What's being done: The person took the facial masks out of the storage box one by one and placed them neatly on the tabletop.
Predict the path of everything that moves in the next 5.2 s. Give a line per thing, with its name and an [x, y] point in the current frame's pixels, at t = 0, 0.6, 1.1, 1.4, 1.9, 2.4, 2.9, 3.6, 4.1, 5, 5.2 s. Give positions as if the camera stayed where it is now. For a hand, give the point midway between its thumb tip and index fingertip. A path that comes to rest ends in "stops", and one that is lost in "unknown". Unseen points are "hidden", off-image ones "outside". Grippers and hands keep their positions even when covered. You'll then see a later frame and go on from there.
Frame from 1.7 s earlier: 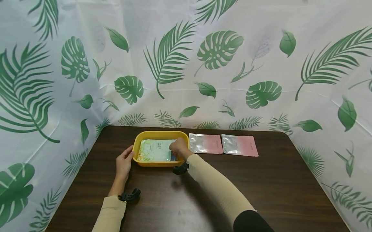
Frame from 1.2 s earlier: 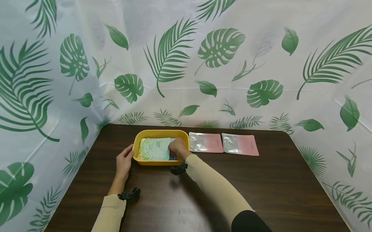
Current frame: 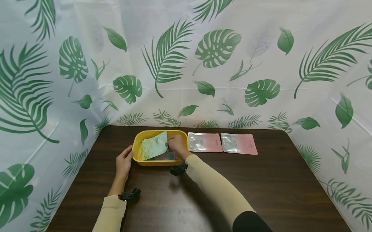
green facial mask packet: [154, 146] [155, 142] [160, 138] [168, 136] [177, 132] [191, 136] [205, 140] [210, 154] [207, 160] [207, 164] [208, 165]
right hand: [172, 142] [173, 138] [181, 135] [189, 133] [200, 131] [214, 134] [226, 139] [232, 153] [227, 158] [228, 164] [229, 166]

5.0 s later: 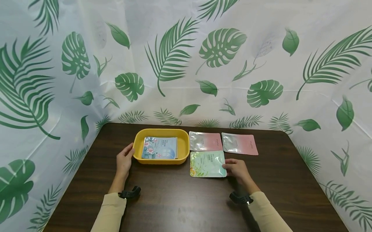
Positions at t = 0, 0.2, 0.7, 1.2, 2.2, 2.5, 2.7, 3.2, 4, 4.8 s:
right hand: [228, 164] [230, 166] [231, 167] [232, 164] [226, 151] [224, 148] [222, 145] [218, 138] [205, 131] [188, 133]

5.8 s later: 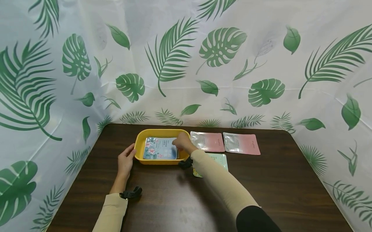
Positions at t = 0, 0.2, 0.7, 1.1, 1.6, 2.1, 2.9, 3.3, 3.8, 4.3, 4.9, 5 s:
blue floral facial mask packet: [161, 148] [161, 148] [158, 148] [156, 148] [155, 146] [157, 143] [168, 137] [177, 137] [191, 138] [206, 141] [222, 148] [224, 149]
right hand: [182, 145] [182, 147] [181, 147] [176, 147] [173, 144] [174, 141] [187, 136] [196, 136] [211, 138] [227, 142] [242, 148] [245, 149]

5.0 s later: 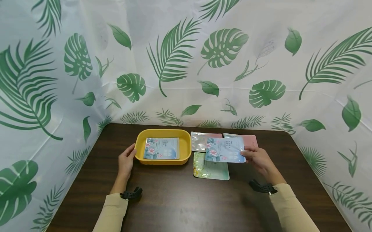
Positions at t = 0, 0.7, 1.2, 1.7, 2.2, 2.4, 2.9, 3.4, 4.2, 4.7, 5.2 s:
blue floral facial mask packet: [225, 150] [239, 157] [245, 160] [247, 165] [246, 165] [246, 166] stops
right hand: [245, 150] [261, 157] [266, 161] [267, 166] [268, 167] [269, 168] [269, 165] [263, 158] [247, 141] [235, 132] [221, 126]

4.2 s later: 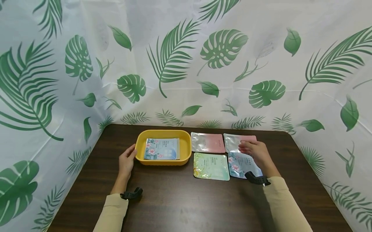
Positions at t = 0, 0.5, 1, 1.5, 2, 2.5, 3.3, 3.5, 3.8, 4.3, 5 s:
right hand: [247, 141] [235, 132] [221, 127] [203, 126] [188, 131] [183, 138] [180, 148] [180, 148] [179, 148] [176, 147] [174, 145]

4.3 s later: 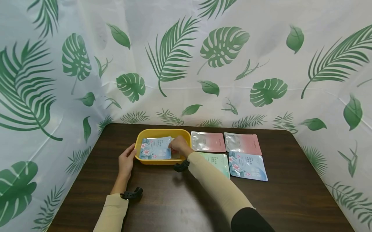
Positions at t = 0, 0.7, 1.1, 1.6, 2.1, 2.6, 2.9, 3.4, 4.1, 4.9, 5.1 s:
blue floral facial mask packet: [156, 148] [155, 146] [156, 146] [159, 144] [163, 142] [173, 142] [178, 142] [190, 148] [205, 157] [211, 178] [212, 181]
right hand: [176, 147] [174, 144] [174, 143] [177, 141] [183, 139] [192, 140] [198, 141] [211, 146] [226, 157] [231, 176] [231, 180]

